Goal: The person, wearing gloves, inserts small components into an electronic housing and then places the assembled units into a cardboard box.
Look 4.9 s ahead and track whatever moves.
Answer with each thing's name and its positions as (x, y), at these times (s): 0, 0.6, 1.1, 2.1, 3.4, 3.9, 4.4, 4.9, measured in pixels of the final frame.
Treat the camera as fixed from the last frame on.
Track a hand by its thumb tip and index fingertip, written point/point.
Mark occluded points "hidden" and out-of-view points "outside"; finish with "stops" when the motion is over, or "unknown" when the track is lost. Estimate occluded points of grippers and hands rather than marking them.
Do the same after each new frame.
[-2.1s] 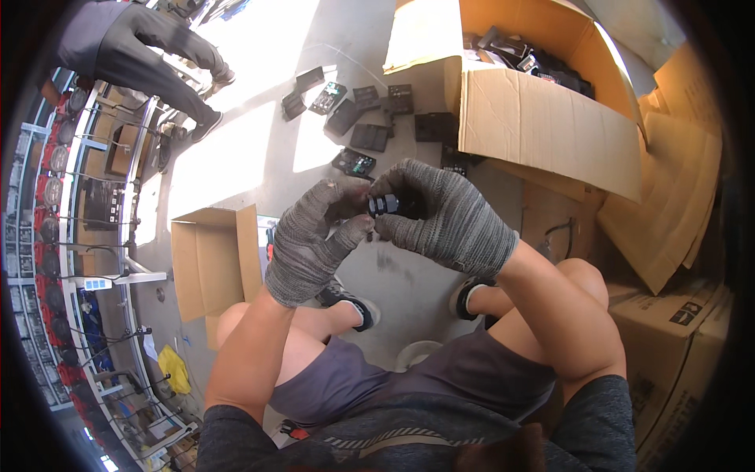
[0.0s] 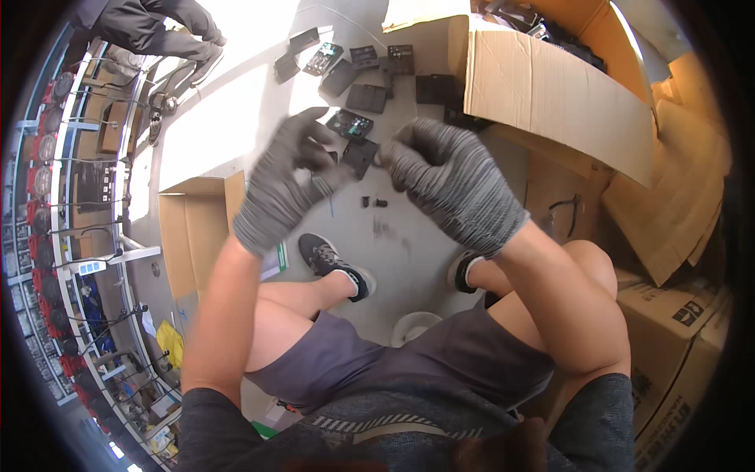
black electronic housing with circuit board: (327, 165) (324, 182) (320, 175) (365, 238) (317, 180) (314, 181) (320, 192) (320, 191)
small black cable gland: hidden (456, 137) (400, 143) hidden (383, 153) (362, 168) (371, 186) (371, 184)
left hand: (339, 166)/(335, 121) (317, 178)/(309, 181) (312, 159)/(312, 160) (353, 172)/(362, 168) (335, 165)/(286, 124) (331, 170)/(274, 118) (350, 186)/(278, 120) (353, 188)/(279, 116)
right hand: (382, 155)/(391, 169) (464, 151)/(464, 132) (418, 148)/(416, 130) (381, 208)/(394, 192) (383, 163)/(379, 145) (370, 180)/(363, 149) (369, 182)/(369, 169) (373, 194)/(368, 163)

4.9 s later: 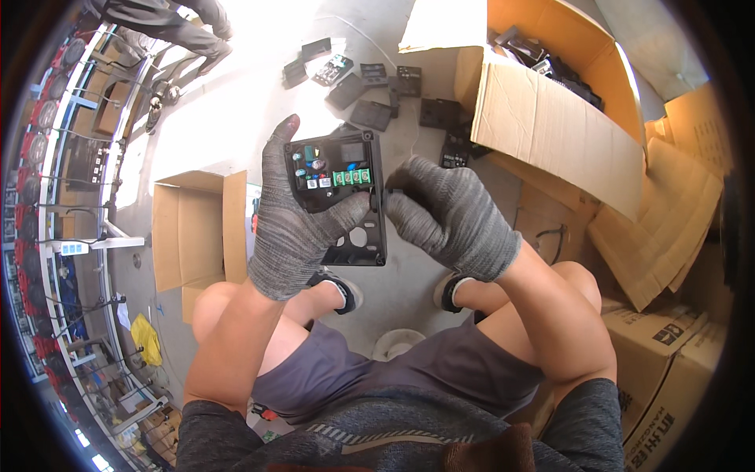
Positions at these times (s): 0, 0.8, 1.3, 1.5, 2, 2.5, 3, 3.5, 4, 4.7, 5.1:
black electronic housing with circuit board: (337, 198) (341, 202) (340, 204) (343, 206) (320, 213) (174, 213) hidden hidden hidden hidden hidden
black electronic housing with circuit board: (365, 168) (365, 168) (365, 168) (365, 168) (365, 168) (365, 168) (365, 168) (364, 167) (327, 127) (199, 155) (236, 136)
small black cable gland: (373, 220) (373, 220) (373, 220) (373, 220) (373, 220) (373, 220) (373, 220) (373, 220) (373, 220) (382, 221) (369, 203)
left hand: (372, 198)/(302, 119) (373, 199)/(306, 120) (373, 205)/(309, 121) (381, 217)/(310, 121) (361, 234)/(264, 137) (179, 204)/(166, 174) (274, 179)/(272, 160) (363, 188)/(340, 154) (273, 118)/(302, 114) (220, 195)/(194, 161) (232, 113)/(201, 84)
right hand: (390, 206)/(387, 177) (394, 208)/(397, 189) (389, 220)/(393, 187) (394, 217)/(397, 200) (377, 216)/(379, 237) (435, 134)/(420, 122) (616, 165)/(604, 156) (544, 268)/(540, 268) (522, 183)/(516, 179) (390, 226)/(390, 214) (373, 202)/(378, 197)

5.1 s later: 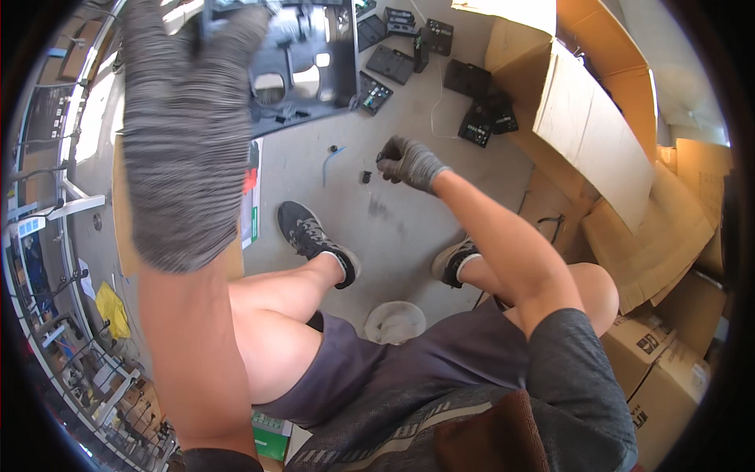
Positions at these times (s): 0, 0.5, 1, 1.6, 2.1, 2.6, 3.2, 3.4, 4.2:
black electronic housing with circuit board: (289, 57) (495, 132) (522, 100) outside hidden outside (487, 104) (508, 106) (519, 112)
small black cable gland: (382, 164) (514, 154) hidden hidden hidden hidden hidden (516, 130) (494, 120)
left hand: (264, 20)/outside (392, 85)/(424, 75) (556, 159)/(534, 125) (574, 2)/outside outside (520, 15)/outside (491, 156)/(488, 88) (496, 150)/(502, 93) (482, 138)/(493, 88)
right hand: (388, 163)/(392, 158) (518, 178)/(514, 127) (557, 153)/(550, 113) (617, 17)/outside outside (590, 15)/outside (530, 100)/(501, 131) (537, 128)/(514, 135) (513, 119)/(505, 127)

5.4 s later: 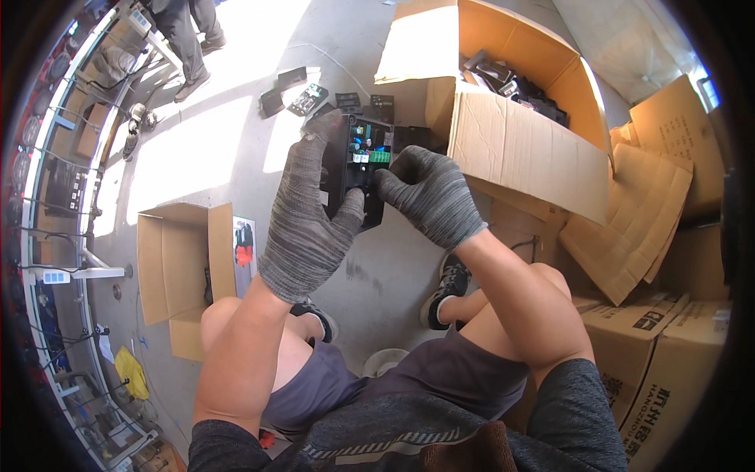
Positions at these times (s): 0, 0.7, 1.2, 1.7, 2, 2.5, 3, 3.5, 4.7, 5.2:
black electronic housing with circuit board: (357, 170) (346, 168) (343, 184) (340, 184) (329, 191) (324, 185) (324, 187) (327, 197) (326, 193) (328, 200)
small black cable gland: (377, 176) hidden hidden hidden hidden (393, 178) (378, 185) (372, 200) (375, 190) (375, 207)
left hand: (352, 186)/(333, 112) (346, 181)/(324, 116) (341, 185)/(317, 123) (327, 186)/(305, 124) (324, 181)/(298, 126) (350, 178)/(309, 136) (351, 178)/(314, 137) (355, 191)/(315, 139) (352, 191)/(314, 135) (363, 205)/(312, 132)
right hand: (381, 173)/(397, 177) (376, 174)/(381, 177) (390, 191)/(367, 182) (390, 187)/(373, 162) (373, 186)/(372, 168) (394, 185)/(393, 166) (381, 197)/(372, 165) (374, 201)/(373, 181) (373, 196)/(376, 172) (381, 191)/(383, 223)

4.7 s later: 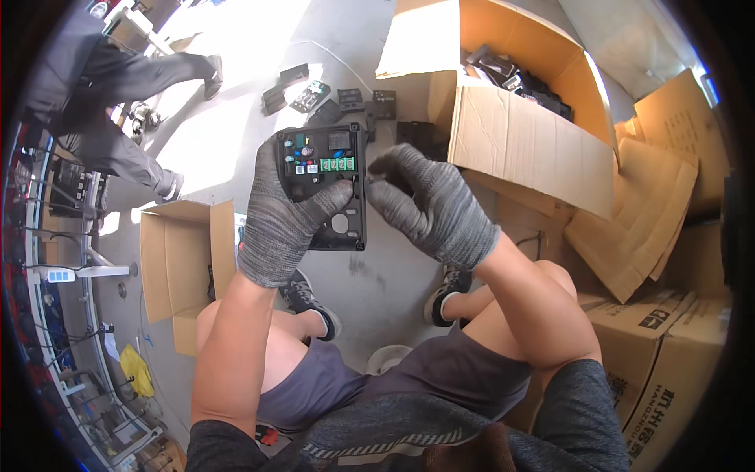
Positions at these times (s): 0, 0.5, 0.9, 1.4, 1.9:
black electronic housing with circuit board: (323, 186) (325, 193) (331, 194) (334, 204) (301, 184)
small black cable gland: (373, 183) (373, 200) (381, 196) (385, 204) (351, 183)
left hand: (349, 184)/(311, 129) (360, 198)/(309, 126) (359, 192)/(324, 140) (371, 214)/(302, 135) (334, 190)/(271, 122)
right hand: (370, 188)/(374, 165) (378, 184)/(381, 216) (376, 212)/(372, 177) (382, 207)/(375, 203) (358, 188)/(362, 191)

